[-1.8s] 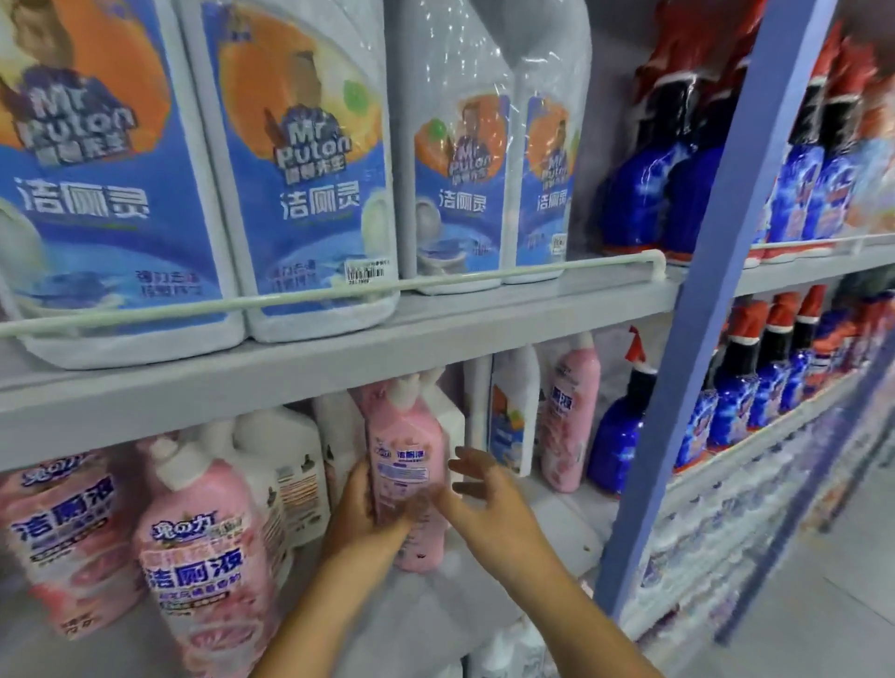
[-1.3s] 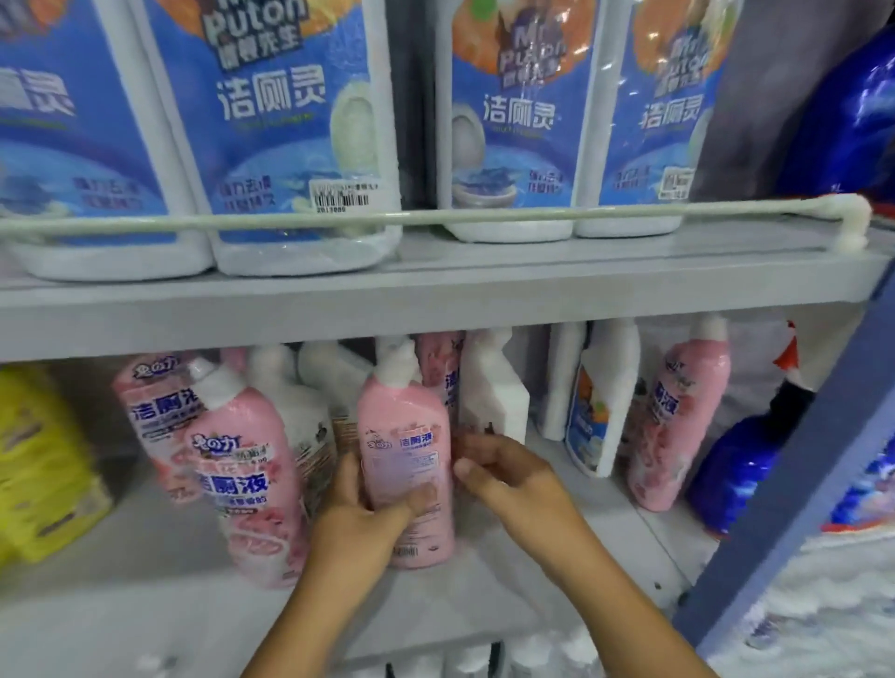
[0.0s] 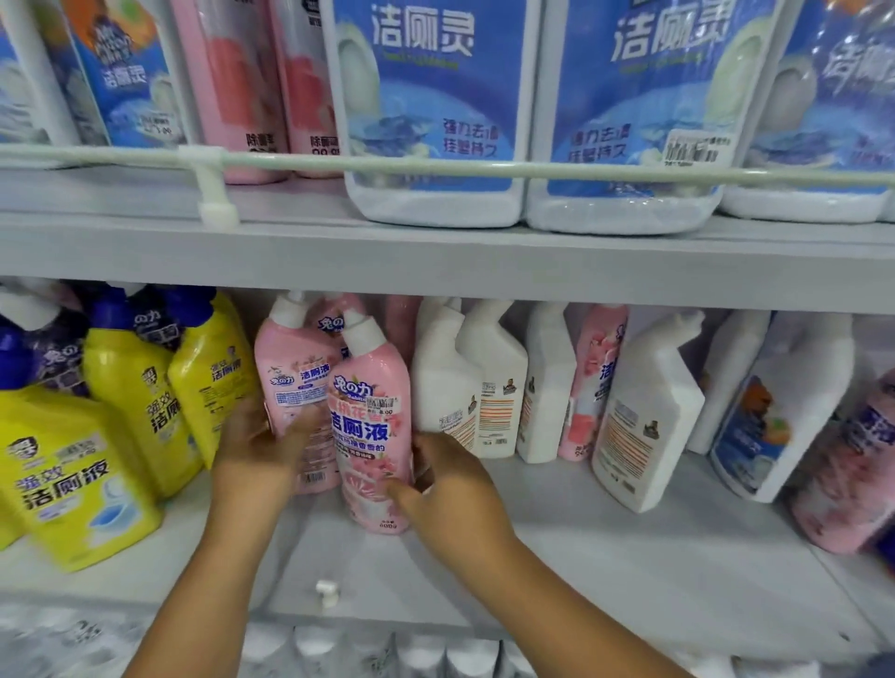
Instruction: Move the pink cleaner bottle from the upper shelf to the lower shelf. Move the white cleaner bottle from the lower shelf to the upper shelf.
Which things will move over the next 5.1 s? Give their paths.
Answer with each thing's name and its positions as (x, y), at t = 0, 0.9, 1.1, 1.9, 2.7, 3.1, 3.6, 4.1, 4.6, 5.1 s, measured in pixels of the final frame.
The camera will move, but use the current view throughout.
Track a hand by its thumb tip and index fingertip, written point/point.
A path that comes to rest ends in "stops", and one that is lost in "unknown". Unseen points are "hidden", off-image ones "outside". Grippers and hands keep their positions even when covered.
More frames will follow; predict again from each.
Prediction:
pink cleaner bottle: (298, 391) (281, 378) stops
pink cleaner bottle: (371, 431) (324, 386) stops
white angled-neck cleaner bottle: (446, 384) (452, 406) (461, 422) (298, 527) hidden outside outside outside outside outside
white angled-neck cleaner bottle: (646, 417) (637, 415) (620, 430) (513, 544) hidden hidden outside outside outside outside
left hand: (317, 409)/(289, 399) (481, 399)/(444, 382) (482, 431)/(459, 405) (353, 546)/(303, 468) unknown
right hand: (381, 478)/(400, 449) (623, 402)/(650, 378) (606, 426)/(633, 399) (506, 556)/(531, 485) unknown

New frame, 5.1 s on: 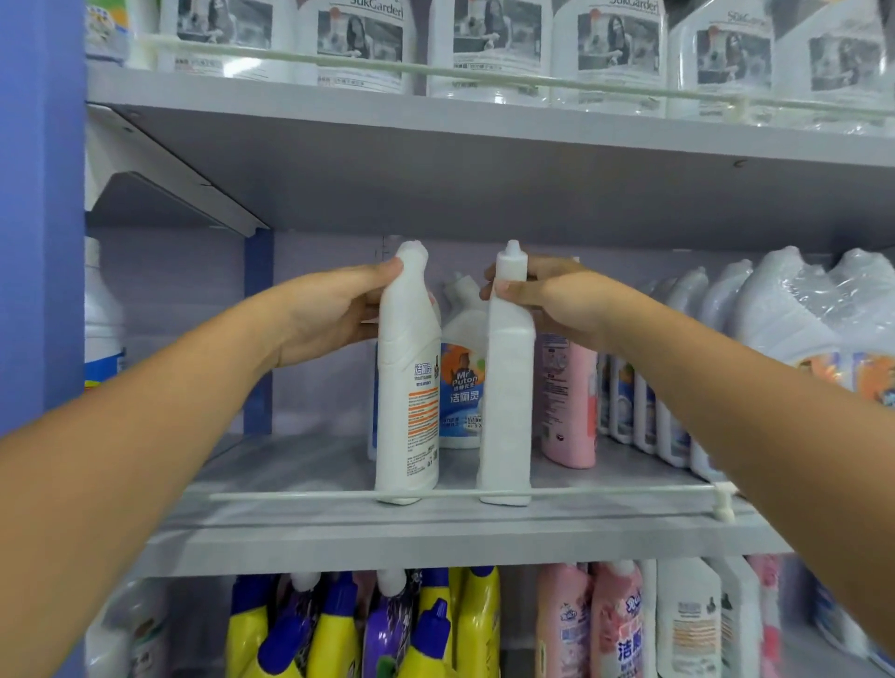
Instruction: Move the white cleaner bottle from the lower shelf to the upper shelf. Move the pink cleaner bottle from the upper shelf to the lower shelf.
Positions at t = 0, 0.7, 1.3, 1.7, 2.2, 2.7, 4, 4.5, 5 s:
white angled-neck cleaner bottle: (408, 377) (397, 375) (401, 372) (404, 371) (402, 372) (402, 355) stops
white angled-neck cleaner bottle: (508, 377) (487, 376) (476, 370) stops
pink cleaner bottle: (568, 384) (568, 384) (568, 384) (568, 384) (568, 384) (565, 369) (499, 370) (616, 303) outside
pink cleaner bottle: (581, 341) (581, 341) (581, 341) (581, 341) (581, 341) (581, 341) (577, 366) (780, 297) outside
left hand: (400, 267)/(421, 288) (421, 341)/(397, 313) (410, 353)/(406, 309) (405, 386)/(397, 314) (400, 398)/(390, 317) (523, 377)/(509, 351) (512, 394)/(494, 364) (639, 388)/(605, 318) outside
right hand: (494, 287)/(489, 276) (468, 322)/(495, 316) (467, 365)/(477, 347) (475, 386)/(482, 366) (478, 404)/(486, 399) (545, 350)/(560, 342) (559, 368)/(566, 355) (764, 339)/(741, 299) outside

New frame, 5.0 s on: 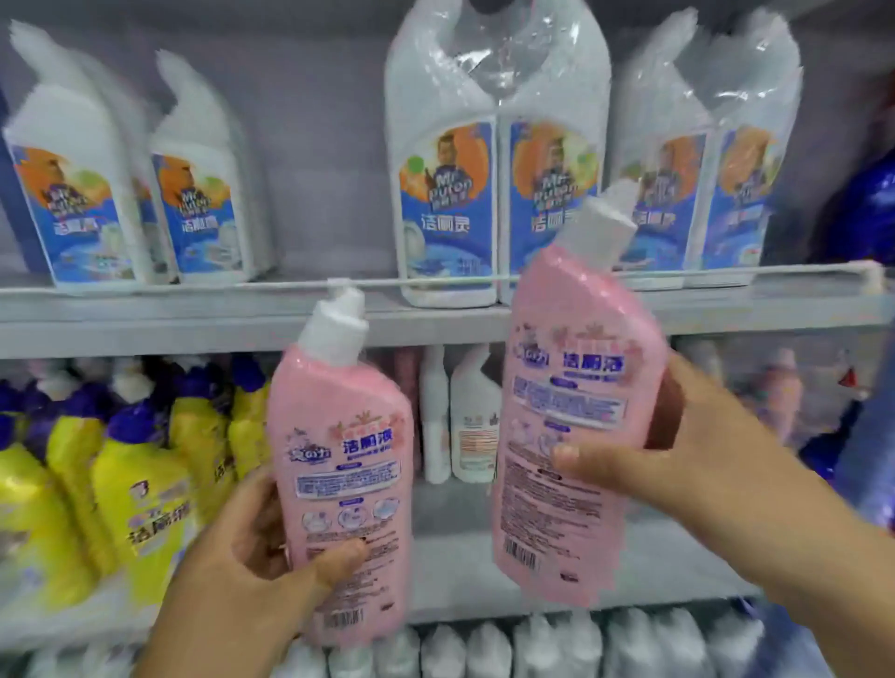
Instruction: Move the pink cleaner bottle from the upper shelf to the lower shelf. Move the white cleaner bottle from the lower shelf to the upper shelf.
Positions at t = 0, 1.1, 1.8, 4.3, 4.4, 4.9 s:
pink cleaner bottle: (343, 475) (310, 451) (267, 414) stops
pink cleaner bottle: (576, 412) (417, 429) (384, 405) stops
white angled-neck cleaner bottle: (475, 417) (475, 417) (487, 417) outside outside (126, 151)
white angled-neck cleaner bottle: (512, 433) (512, 433) (525, 416) (234, 264) (182, 152) (244, 123)
left hand: (376, 578)/(326, 452) (331, 492)/(310, 461) (519, 376)/(486, 348) outside outside (97, 115)/(107, 116)
right hand: (557, 479)/(559, 383) (423, 460)/(431, 433) (524, 393)/(540, 379) (179, 327)/(207, 238) (117, 169)/(143, 134) (212, 85)/(222, 93)

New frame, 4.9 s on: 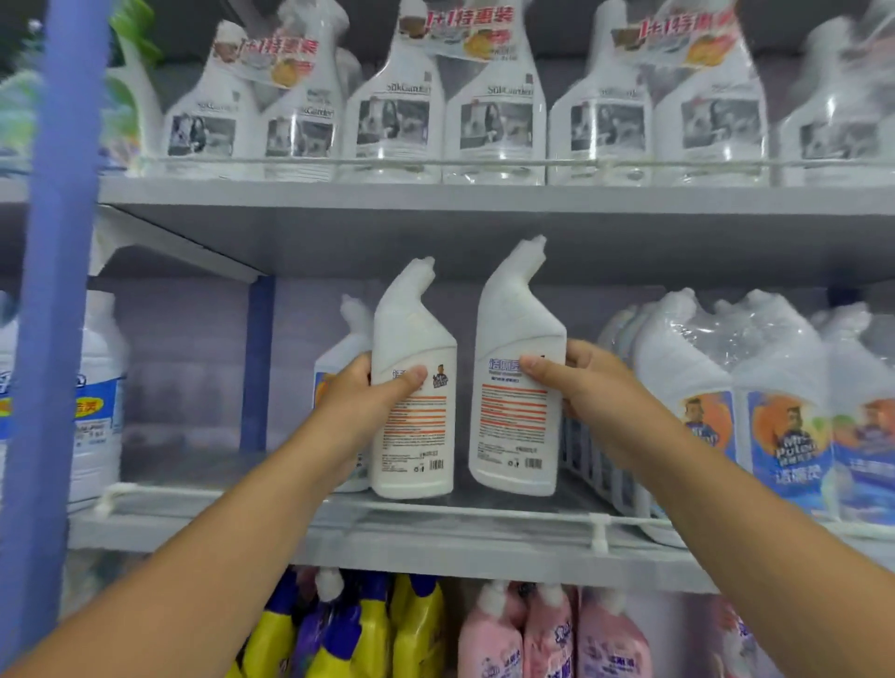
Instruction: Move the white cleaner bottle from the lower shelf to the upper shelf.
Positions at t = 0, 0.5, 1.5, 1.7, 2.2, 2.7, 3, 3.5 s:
white angled-neck cleaner bottle: (413, 384) (416, 408) (423, 408) (423, 409) (425, 403) (415, 400) (413, 400) (417, 410)
white angled-neck cleaner bottle: (517, 375) (512, 413) (507, 414) (508, 413) (506, 414) (505, 412) (503, 412) (358, 410)
left hand: (423, 370)/(416, 365) (423, 379)/(421, 377) (453, 300)/(428, 328) (442, 330)/(437, 339) (452, 369)/(423, 354) (442, 370)/(409, 350) (420, 350)/(408, 332) (368, 398)/(361, 363)
right hand: (521, 360)/(515, 359) (514, 389)/(511, 392) (490, 314)/(513, 313) (503, 324)/(505, 313) (500, 318)/(507, 320) (493, 331)/(515, 317) (488, 336)/(514, 320) (389, 308)/(419, 311)

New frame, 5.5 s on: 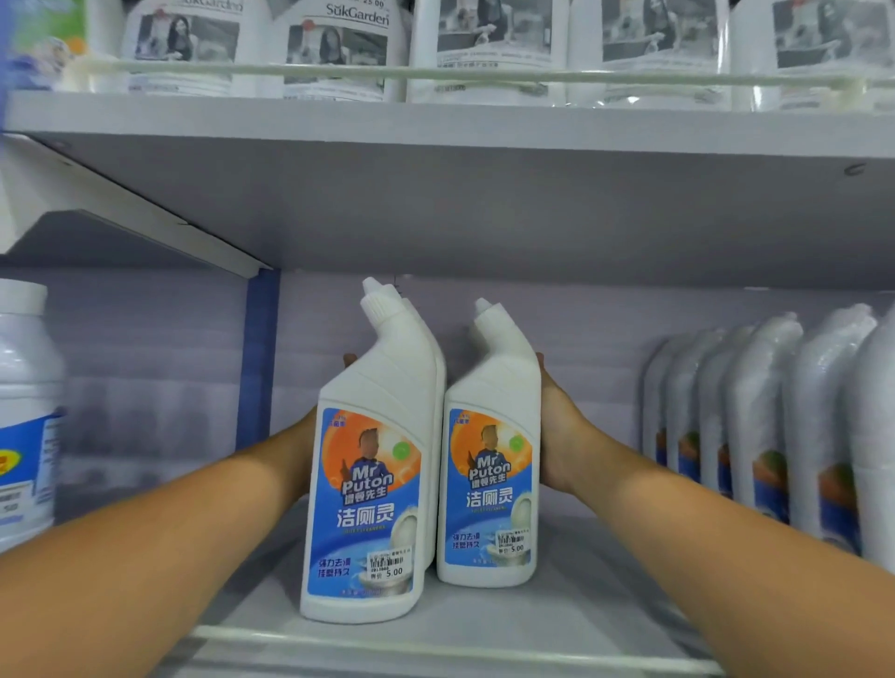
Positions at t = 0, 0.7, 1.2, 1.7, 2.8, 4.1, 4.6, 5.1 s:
white angled-neck cleaner bottle: hidden hidden (382, 458) (385, 447) (403, 461) stops

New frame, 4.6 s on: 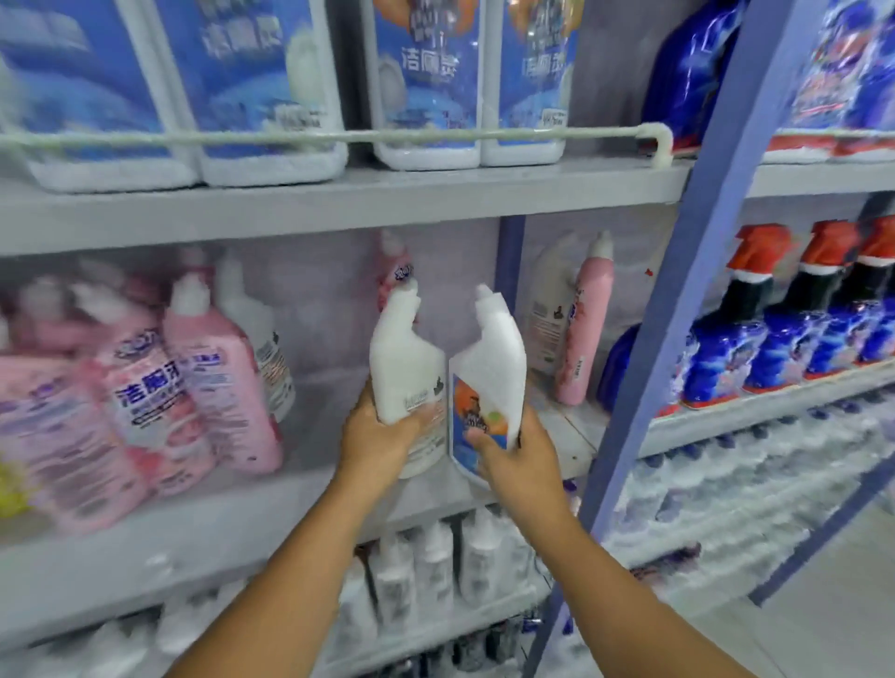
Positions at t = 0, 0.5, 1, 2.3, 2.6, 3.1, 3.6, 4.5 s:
white angled-neck cleaner bottle: (407, 384) outside hidden outside outside outside hidden hidden
white angled-neck cleaner bottle: (487, 389) (301, 466) hidden outside outside outside outside outside
left hand: (433, 403)/(408, 382) (60, 616)/(33, 539) unknown
right hand: (471, 429)/(485, 406) (303, 544)/(307, 501) unknown

